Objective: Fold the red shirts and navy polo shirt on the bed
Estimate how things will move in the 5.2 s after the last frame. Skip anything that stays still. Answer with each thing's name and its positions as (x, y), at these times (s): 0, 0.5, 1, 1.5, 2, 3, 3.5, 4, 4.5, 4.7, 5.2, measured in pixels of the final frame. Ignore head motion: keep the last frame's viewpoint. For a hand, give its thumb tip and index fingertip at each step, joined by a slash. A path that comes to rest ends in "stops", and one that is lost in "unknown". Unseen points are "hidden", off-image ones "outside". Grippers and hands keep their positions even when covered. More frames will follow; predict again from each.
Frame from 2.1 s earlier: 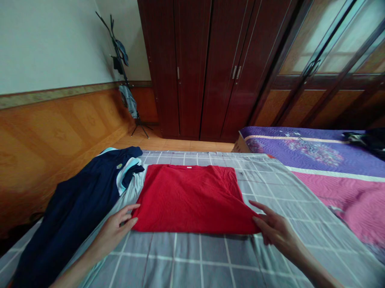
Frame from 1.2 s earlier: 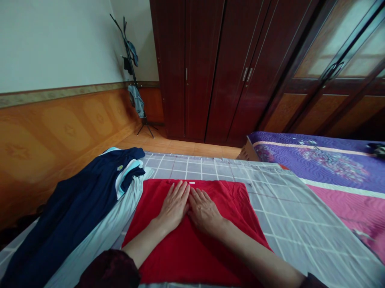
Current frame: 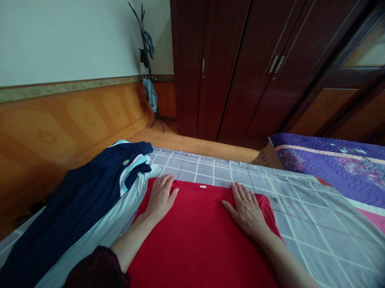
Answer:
red T-shirt: (200, 236) (200, 236) (200, 229) (199, 229) (199, 227) (200, 228) (203, 236) stops
left hand: (176, 189)/(176, 179) (171, 185)/(174, 178) (169, 181)/(173, 181) (171, 185)/(176, 182) (172, 181)/(170, 188) (174, 188)/(177, 187) (175, 189)/(179, 182) (176, 189)/(181, 182) (192, 201)/(192, 187) (236, 252)/(232, 216) (168, 202)/(164, 186)
right hand: (223, 202)/(233, 185) (224, 201)/(232, 185) (225, 202)/(232, 186) (225, 201)/(232, 185) (225, 202)/(232, 185) (225, 202)/(232, 185) (234, 194)/(235, 186) stops

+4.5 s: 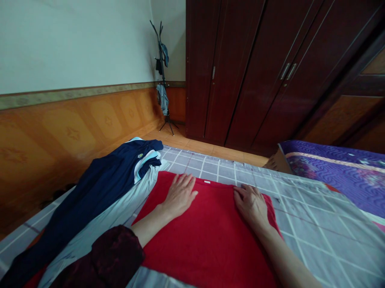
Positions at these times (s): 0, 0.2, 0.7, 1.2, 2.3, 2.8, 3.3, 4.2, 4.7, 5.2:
left hand: (197, 192)/(198, 180) (235, 238)/(233, 208) (176, 192)/(172, 178) outside/(255, 258) (183, 272)/(192, 227) (158, 249)/(167, 217) (181, 230)/(194, 205) (166, 197)/(167, 179) (150, 189)/(156, 181) (143, 181)/(148, 177)
right hand: (237, 192)/(234, 188) (238, 192)/(235, 188) (238, 192)/(234, 189) (239, 192)/(235, 189) (237, 272)/(242, 240) unknown

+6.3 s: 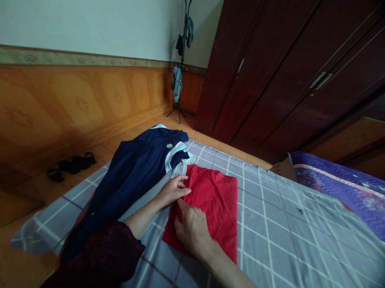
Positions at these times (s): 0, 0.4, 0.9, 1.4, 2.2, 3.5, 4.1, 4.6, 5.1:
red T-shirt: (209, 208) (209, 209) (207, 207) (206, 210) (208, 215) (208, 215) (208, 216) (208, 216) (211, 223)
left hand: (190, 191)/(189, 179) (187, 194)/(191, 180) (187, 197)/(192, 182) (184, 200)/(192, 188) (175, 230)/(195, 207) (173, 225)/(172, 223) (164, 222)/(163, 227) (171, 222)/(166, 225) (175, 226)/(169, 228)
right hand: (181, 220)/(176, 210) (190, 249)/(184, 229) (211, 248)/(204, 254) (214, 256)/(207, 266) (238, 276)/(235, 279) (238, 276)/(235, 277) (238, 276)/(236, 281) (246, 285)/(241, 285) (246, 273)/(240, 260)

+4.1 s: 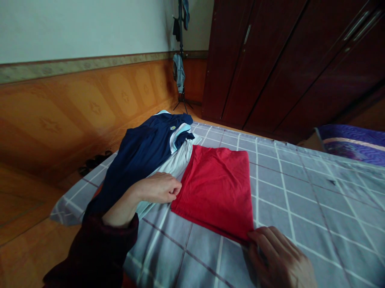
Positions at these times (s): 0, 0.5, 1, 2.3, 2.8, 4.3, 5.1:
left hand: (171, 194)/(170, 198) (178, 194)/(172, 196) (182, 198)/(176, 200) (191, 184)/(185, 188) (190, 186)/(184, 188) (202, 195)/(198, 194) (206, 206)/(207, 177)
right hand: (251, 242)/(250, 248) (261, 250)/(256, 252) (259, 235)/(253, 224) (204, 145)/(201, 148) (203, 144)/(202, 147) (199, 152)/(192, 148) (209, 170)/(211, 154)

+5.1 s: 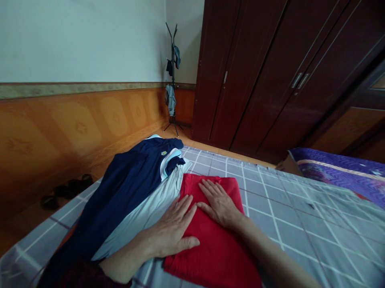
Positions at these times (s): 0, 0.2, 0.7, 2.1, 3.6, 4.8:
red T-shirt: (212, 226) (212, 226) (212, 226) (212, 226) (214, 238) hidden
right hand: (199, 198)/(201, 181) (224, 187)/(231, 174) (224, 208)/(227, 191) (227, 212)/(228, 194) outside/(252, 269) unknown

